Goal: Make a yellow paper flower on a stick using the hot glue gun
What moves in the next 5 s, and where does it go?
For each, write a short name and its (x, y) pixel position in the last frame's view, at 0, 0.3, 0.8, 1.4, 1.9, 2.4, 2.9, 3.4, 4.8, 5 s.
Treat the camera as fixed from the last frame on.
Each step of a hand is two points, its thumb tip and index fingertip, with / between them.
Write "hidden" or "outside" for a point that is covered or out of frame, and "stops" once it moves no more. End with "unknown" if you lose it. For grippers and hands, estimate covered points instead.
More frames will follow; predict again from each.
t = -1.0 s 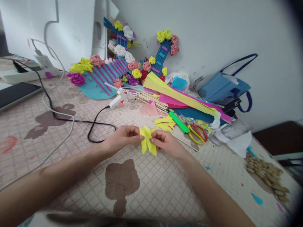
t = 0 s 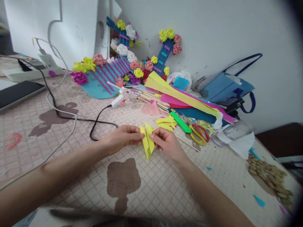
stack of yellow paper strips: (146, 141) (145, 140) (145, 138) (146, 138) (146, 139) (145, 139) (144, 139) (133, 129) stops
yellow paper strip: hidden hidden hidden hidden hidden hidden hidden (145, 147) (150, 142) (148, 140)
left hand: (146, 136)/(143, 138) (146, 135)/(144, 138) (145, 132)/(144, 134) (146, 134)/(142, 125) (147, 135)/(142, 131) (147, 136)/(143, 132) (146, 132)/(145, 130) (139, 121)/(147, 123) (148, 134)/(144, 133) (148, 135)/(144, 136)
right hand: (150, 135)/(152, 139) (150, 134)/(150, 137) (152, 133)/(155, 137) (150, 134)/(153, 139) (147, 137)/(150, 141) (148, 134)/(149, 139) (144, 139)/(148, 143) (151, 135)/(152, 140) (146, 140)/(149, 143) (147, 140)/(149, 142)

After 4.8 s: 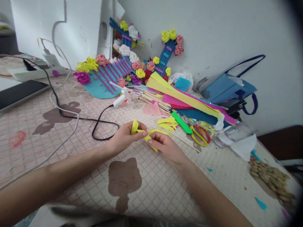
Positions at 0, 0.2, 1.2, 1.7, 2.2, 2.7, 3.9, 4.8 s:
yellow paper strip: (151, 143) (149, 140) (145, 137) (145, 138) (145, 138) (145, 137) (144, 133) (145, 135)
long yellow paper strip: hidden hidden hidden hidden hidden (165, 126) (152, 135) (145, 137)
right hand: (148, 140)/(150, 143) (148, 140)/(151, 142) (160, 138)/(161, 137) (162, 136)/(159, 137) (173, 121)/(170, 120) (171, 122)/(168, 120) (157, 131)/(152, 130) (148, 136)/(151, 139)

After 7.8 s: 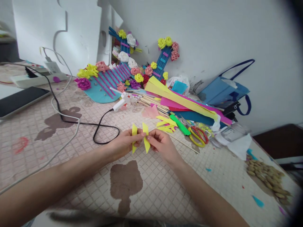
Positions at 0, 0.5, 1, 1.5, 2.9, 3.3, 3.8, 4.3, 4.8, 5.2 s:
yellow paper strip: hidden hidden (156, 139) (152, 136) (146, 138) hidden hidden hidden hidden hidden
left hand: (147, 133)/(145, 136) (145, 134)/(140, 137) (147, 135)/(142, 137) (147, 135)/(142, 138) (148, 133)/(144, 138) (148, 130)/(153, 140) (144, 131)/(149, 132) (143, 132)/(144, 132) (149, 138)/(148, 137) (148, 136)/(144, 139)
right hand: (147, 136)/(149, 140) (160, 139)/(160, 139) (157, 138)/(156, 138) (154, 135)/(155, 138) (146, 137)/(149, 142) (140, 140)/(144, 145) (148, 136)/(149, 142) (163, 140)/(161, 137) (153, 139)/(155, 141) (147, 140)/(150, 144)

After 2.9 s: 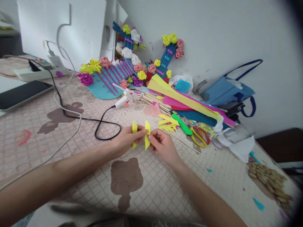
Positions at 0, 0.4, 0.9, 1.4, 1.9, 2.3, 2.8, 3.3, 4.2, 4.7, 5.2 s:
stack of yellow paper strips: (134, 134) (141, 137) (138, 136) (135, 135) stops
yellow paper strip: hidden hidden hidden hidden (153, 137) (148, 139) stops
left hand: (150, 131)/(146, 136) (150, 128)/(154, 138) (146, 129)/(151, 130) (145, 129)/(146, 130) (151, 136)/(149, 135) (150, 134)/(145, 137) (150, 134)/(146, 136) (150, 135)/(145, 137) (151, 136)/(147, 138) (150, 135)/(147, 138) (150, 135)/(144, 139)
right hand: (147, 135)/(151, 140) (142, 138)/(146, 142) (150, 134)/(151, 140) (164, 138)/(163, 136) (155, 137)/(156, 139) (149, 138)/(152, 142) (164, 135)/(162, 133) (164, 136)/(164, 134) (157, 134)/(159, 135) (154, 135)/(155, 131) (153, 136)/(155, 133)

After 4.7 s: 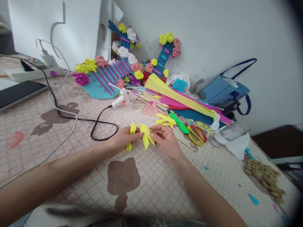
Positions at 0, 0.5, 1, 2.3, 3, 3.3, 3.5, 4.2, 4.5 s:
left hand: (147, 134)/(143, 137) (146, 134)/(141, 138) (147, 133)/(141, 140) (146, 133)/(141, 138) (145, 130)/(142, 135) (145, 129)/(142, 133) (145, 127)/(142, 132) (149, 131)/(150, 133) (143, 125)/(145, 129)
right hand: (151, 134)/(151, 130) (150, 135)/(152, 133) (147, 136)/(147, 136) (163, 131)/(164, 131) (142, 140)/(141, 126) (143, 140)/(142, 126) (144, 136)/(145, 131) (138, 139)/(140, 137) (144, 138)/(144, 140)

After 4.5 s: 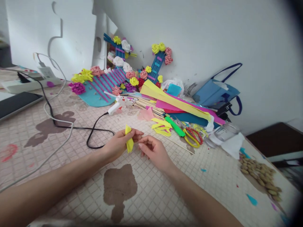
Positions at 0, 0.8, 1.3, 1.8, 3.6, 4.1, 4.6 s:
stack of yellow paper strips: (129, 139) (159, 128) (150, 125) (146, 115) (157, 119) (158, 120) hidden
left hand: (139, 131)/(141, 135) (158, 131)/(162, 132) (149, 127)/(152, 127) (150, 118)/(145, 121) (157, 124)/(155, 123) (158, 124)/(154, 122) unknown
right hand: (140, 144)/(140, 145) (170, 125)/(169, 123) (164, 124)/(165, 125) (170, 124)/(167, 124) (169, 120)/(170, 122) (185, 120)/(184, 121) (166, 128)/(162, 129)

